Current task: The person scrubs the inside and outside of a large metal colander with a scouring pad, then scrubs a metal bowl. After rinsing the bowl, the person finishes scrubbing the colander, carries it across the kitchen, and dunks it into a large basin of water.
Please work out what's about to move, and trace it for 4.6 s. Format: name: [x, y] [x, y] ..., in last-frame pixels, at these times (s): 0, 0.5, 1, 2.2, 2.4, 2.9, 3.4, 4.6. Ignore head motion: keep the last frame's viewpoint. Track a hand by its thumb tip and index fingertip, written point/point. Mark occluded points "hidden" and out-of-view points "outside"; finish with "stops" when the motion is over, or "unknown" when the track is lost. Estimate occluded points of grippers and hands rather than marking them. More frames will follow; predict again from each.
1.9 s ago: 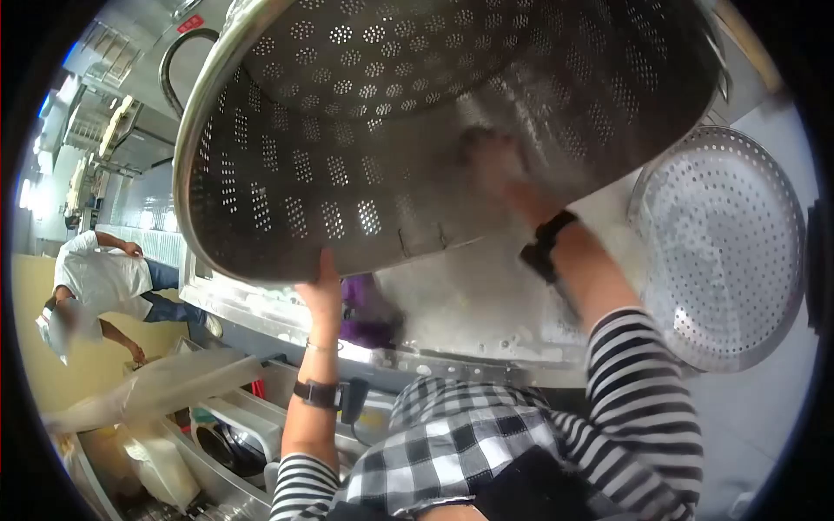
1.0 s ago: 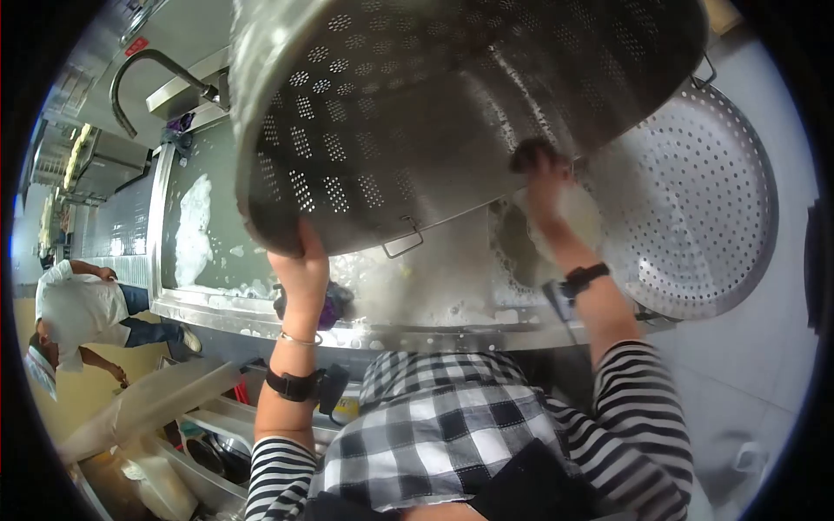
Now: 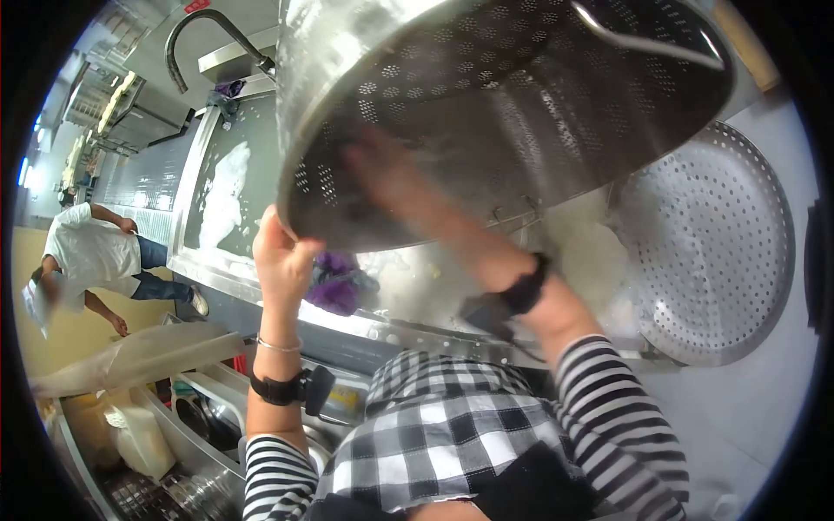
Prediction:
large perforated metal colander: [489, 98] [479, 72] [475, 79] [520, 88] [522, 90] [518, 87] [485, 95] [484, 103]
dark steel wool scouring pad: [362, 150] hidden hidden [419, 180] [468, 163] [479, 177] [459, 191] [465, 200]
left hand: [317, 224]/[305, 212] [325, 213]/[319, 196] [328, 226]/[327, 214] [337, 83]/[319, 91] [384, 82]/[321, 105] [405, 78]/[331, 104] [375, 6]/[318, 44] [368, 4]/[319, 44]
right hand: [355, 152]/[349, 130] [454, 122]/[457, 114] [498, 120]/[502, 114] [416, 181]/[414, 155] [451, 147]/[448, 124] [479, 175]/[469, 154] [473, 213]/[461, 202] [469, 217]/[464, 202]

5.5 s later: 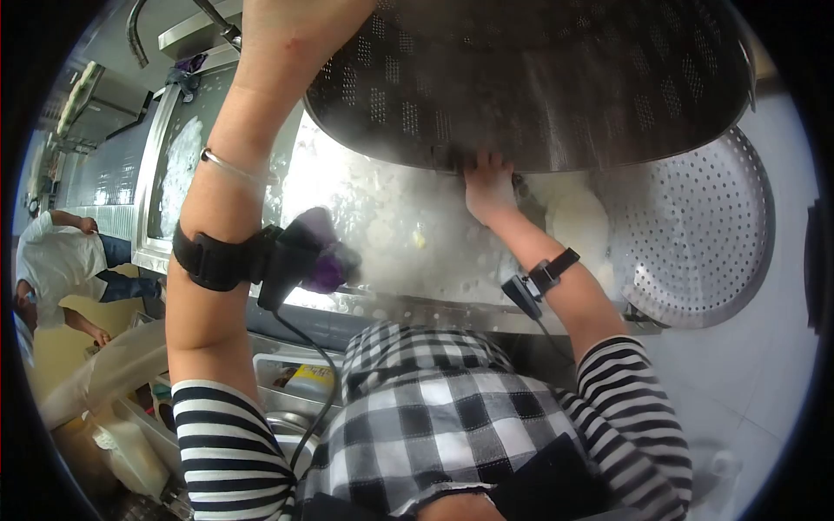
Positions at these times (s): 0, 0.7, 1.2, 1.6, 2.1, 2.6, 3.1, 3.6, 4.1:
large perforated metal colander: [528, 65] [528, 60] [562, 59] [563, 61] [560, 72] [567, 69] [579, 84] [579, 78] [599, 78]
dark steel wool scouring pad: [476, 162] [516, 201] [454, 117] [459, 110] [371, 31] [502, 153] [490, 150] [490, 172] [530, 260]
left hand: outside [339, 104]/[333, 90] [379, 48]/[365, 52] [377, 58]/[372, 52] [374, 59]/[367, 53] [374, 60]/[370, 56] [388, 49]/[382, 42] [381, 50]/[378, 43] outside
right hand: [473, 179]/[475, 166] [525, 198]/[521, 188] [445, 117]/[444, 100] [455, 102]/[455, 92] [382, 31]/[380, 11] [518, 155]/[498, 141] [510, 166]/[487, 161] [490, 202]/[487, 173] [540, 257]/[538, 240]

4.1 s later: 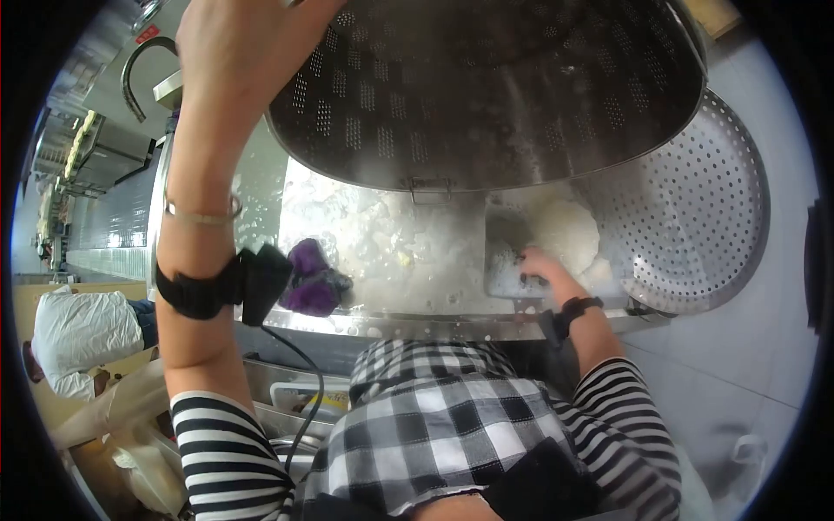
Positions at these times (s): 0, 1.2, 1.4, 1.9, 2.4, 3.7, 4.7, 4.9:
large perforated metal colander: [489, 78] [422, 74] [432, 78] [429, 72] [396, 49] [397, 61] [415, 80] [420, 83]
dark steel wool scouring pad: [524, 267] [386, 195] [521, 116] [459, 124] hidden hidden [519, 191] [523, 226]
left hand: outside [275, 191]/[274, 187] [288, 201]/[287, 195] [285, 202]/[247, 192] [237, 191]/[233, 176] [267, 208]/[265, 198] [268, 178]/[240, 180] [234, 100]/[211, 133]
right hand: [533, 263]/[530, 247] [395, 190]/[388, 173] [509, 141]/[507, 125] [455, 142]/[455, 123] [309, 132]/[306, 120] [255, 112]/[241, 98] [526, 211]/[516, 194] [532, 231]/[527, 219]

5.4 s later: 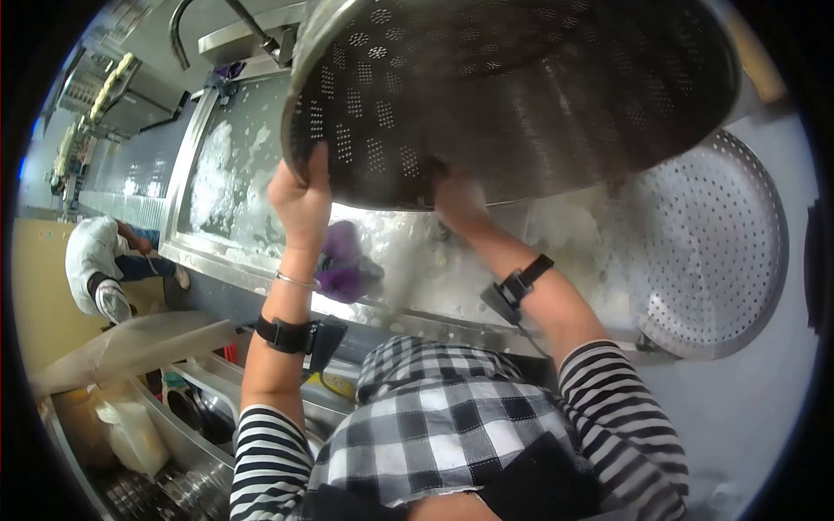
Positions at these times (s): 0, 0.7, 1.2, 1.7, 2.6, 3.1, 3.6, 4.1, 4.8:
large perforated metal colander: [508, 85] [513, 80] [519, 81] [518, 83] [537, 98] [524, 96] [546, 85] [536, 85] [470, 70]
dark steel wool scouring pad: [439, 173] [442, 175] [466, 192] [439, 192] [495, 126] [553, 258] [438, 153] [519, 131] [561, 284]
left hand: [319, 147]/[317, 155] [326, 134]/[325, 139] [334, 127]/[330, 135] [333, 125]/[330, 134] [416, 193]/[419, 198] [446, 223]/[445, 214] [436, 213]/[440, 208] [431, 211]/[439, 210] [364, 154]/[347, 149]
right hand: [441, 197]/[438, 184] [449, 196]/[444, 176] [462, 212]/[463, 200] [441, 216]/[438, 199] [495, 124]/[495, 111] [561, 250]/[566, 243] [437, 165]/[438, 140] [500, 152]/[503, 132] [569, 292]/[568, 270]

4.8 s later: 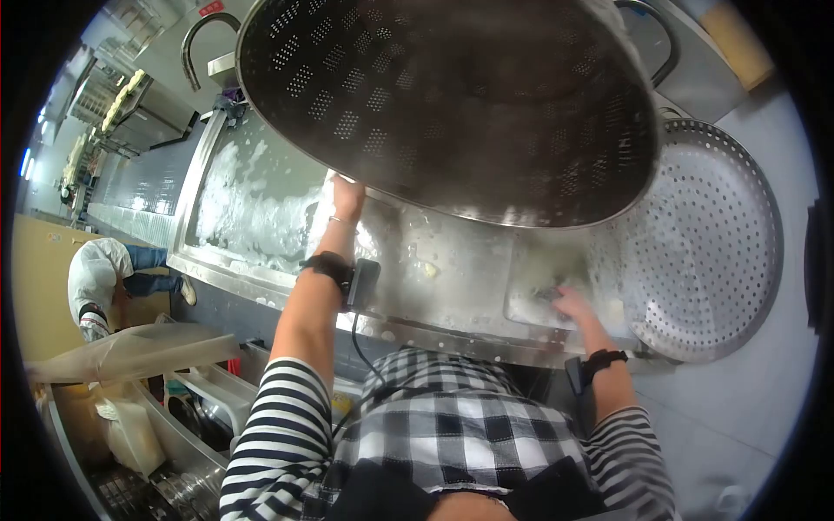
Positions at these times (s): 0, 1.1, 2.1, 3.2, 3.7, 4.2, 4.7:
large perforated metal colander: [456, 91] [425, 65] [484, 60] [408, 61] [391, 71] [416, 68] [444, 76]
dark steel wool scouring pad: [554, 294] [572, 256] [610, 292] hidden hidden hidden hidden
gray mesh scouring cloth: hidden hidden hidden [347, 140] [356, 22] [352, 60] [412, 89]
left hand: [360, 172]/[345, 169] outside [404, 158]/[423, 136] [428, 249]/[413, 227] [441, 259]/[423, 228] [463, 257]/[458, 236] [461, 263]/[460, 252]
right hand: [562, 301]/[560, 281] [572, 227]/[569, 204] [598, 259]/[594, 245] [381, 161]/[331, 78] outside [326, 34]/[250, 39] [380, 81]/[304, 73]

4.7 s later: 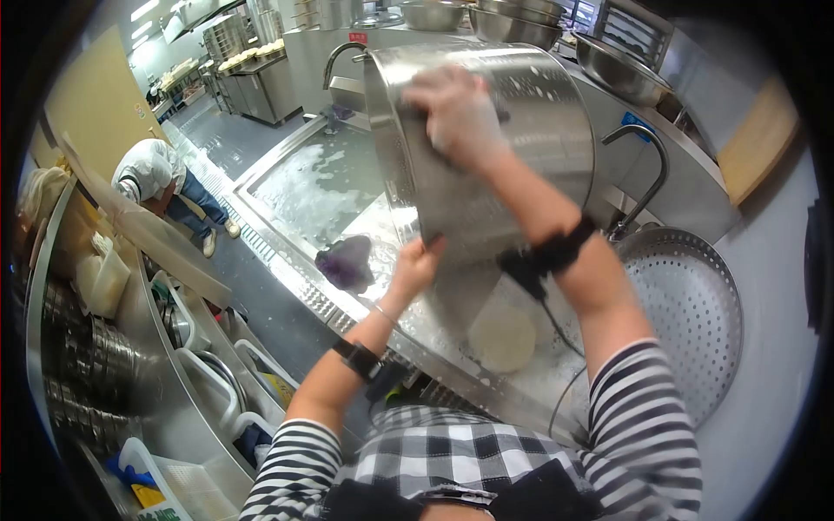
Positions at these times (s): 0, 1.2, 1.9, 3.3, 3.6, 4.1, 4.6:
large perforated metal colander: [480, 150] [470, 137] [468, 142] [496, 163] stops
gray mesh scouring cloth: [443, 120] [562, 228] [565, 123] [507, 347] [461, 352] [411, 312] [331, 137]
stainless steel bowl: [433, 16] [433, 16] [433, 16] [433, 16] [433, 16] [401, 14] [282, 74]
left hand: [441, 245]/[443, 242] [454, 184]/[456, 179] [481, 257]/[481, 252] [361, 14]/[368, 19] outside/[409, 5] [376, 12]/[377, 11] [257, 84]/[255, 79]
right hand: [433, 112]/[410, 98] [567, 234]/[568, 216] [569, 122]/[569, 104] [523, 332]/[535, 338] [478, 339]/[492, 353] [428, 293]/[450, 309] [337, 130]/[341, 122]

